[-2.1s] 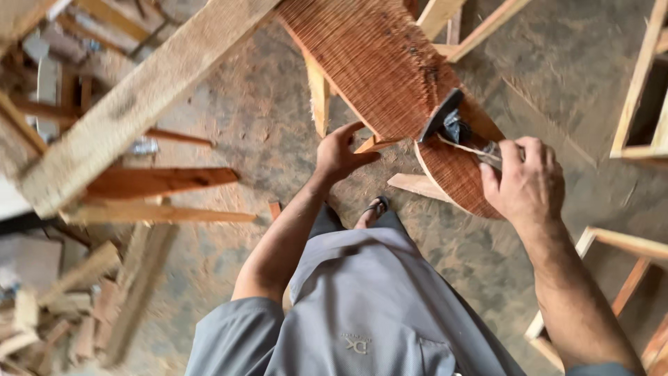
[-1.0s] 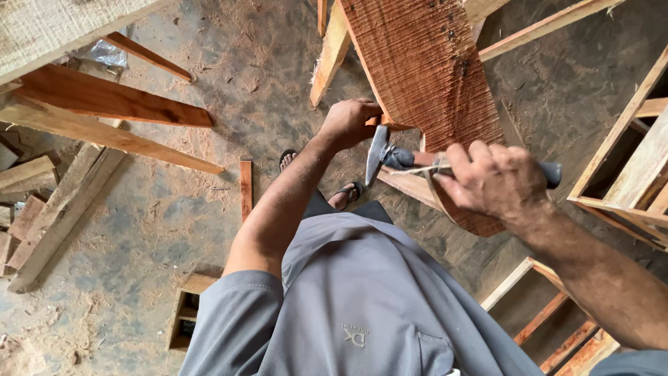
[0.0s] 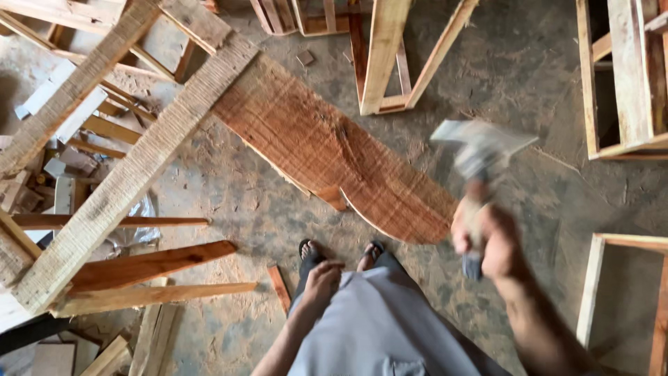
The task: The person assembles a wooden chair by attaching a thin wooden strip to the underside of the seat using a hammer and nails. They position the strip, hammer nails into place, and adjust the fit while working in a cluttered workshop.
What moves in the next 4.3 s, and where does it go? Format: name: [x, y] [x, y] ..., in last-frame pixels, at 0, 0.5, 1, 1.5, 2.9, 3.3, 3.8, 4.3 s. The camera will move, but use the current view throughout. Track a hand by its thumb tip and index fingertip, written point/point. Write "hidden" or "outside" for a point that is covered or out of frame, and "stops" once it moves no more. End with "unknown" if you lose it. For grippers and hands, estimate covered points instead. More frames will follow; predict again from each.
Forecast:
hammer with taped wooden handle: [477, 188] [424, 256] [398, 273] [444, 305] [357, 209] [361, 206] [369, 201] [376, 201]
left hand: [339, 269]/[345, 265] [321, 250]/[326, 256] [305, 249]/[316, 250] [342, 162]/[337, 159] [345, 177]/[338, 170] [345, 178]/[341, 170] [308, 141]/[328, 129] [310, 138]/[329, 133]
right hand: [487, 210]/[475, 235] [427, 274]/[413, 283] [394, 296]/[381, 290] [413, 316]/[400, 311] [364, 224]/[363, 240] [362, 224]/[364, 237] [369, 225]/[371, 238] [358, 225]/[357, 242]

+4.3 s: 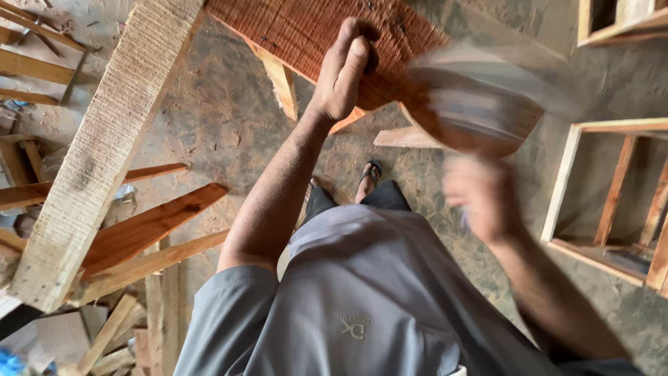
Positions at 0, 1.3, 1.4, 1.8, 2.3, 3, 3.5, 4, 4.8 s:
hammer with taped wooden handle: [475, 120] [428, 131] [445, 119] [429, 134] [455, 179] [454, 179] [450, 174] [461, 134] [424, 115]
left hand: [363, 43]/[376, 35] [361, 41]/[371, 42] [359, 40]/[373, 40] [363, 40]/[371, 25] [349, 66]/[349, 55] [368, 87]/[363, 82] [368, 91]/[364, 86] [376, 98]/[373, 94] [322, 138]/[317, 137]
right hand: [458, 152]/[443, 171] [439, 156]/[439, 190] [453, 150]/[441, 173] [441, 152]/[438, 182] [463, 198]/[447, 212] [460, 198]/[445, 213] [458, 197]/[444, 210] [471, 168]/[458, 184] [436, 163]/[438, 180]

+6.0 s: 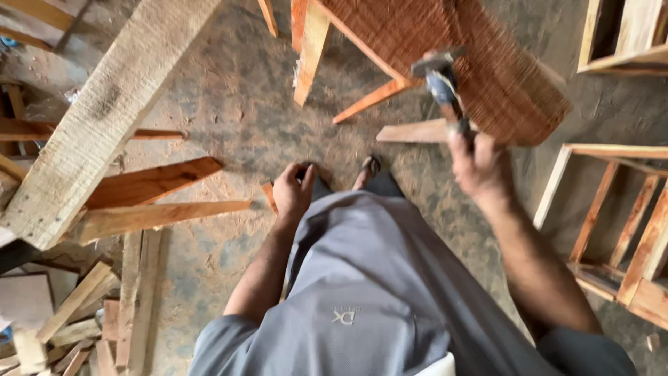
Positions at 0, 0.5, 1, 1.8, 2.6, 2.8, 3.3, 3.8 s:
hammer with taped wooden handle: [449, 102] hidden hidden [437, 147] hidden hidden hidden hidden
long thin reddish wooden strip: [270, 196] [270, 196] [270, 196] [270, 196] [270, 196] [270, 196] [289, 267] [303, 255]
left hand: [313, 167]/[307, 169] [238, 190]/[226, 205] [273, 204]/[270, 218] [339, 287]/[345, 293] [348, 306]/[356, 309] [346, 291]/[352, 292] [316, 246]/[305, 255] [321, 242]/[314, 243]
right hand: [453, 131]/[463, 148] [505, 121]/[517, 121] [523, 92]/[538, 86] [478, 292]/[461, 287] [395, 230]/[389, 220] [398, 238]/[388, 226] [404, 219]/[394, 211] [410, 215]/[395, 204]

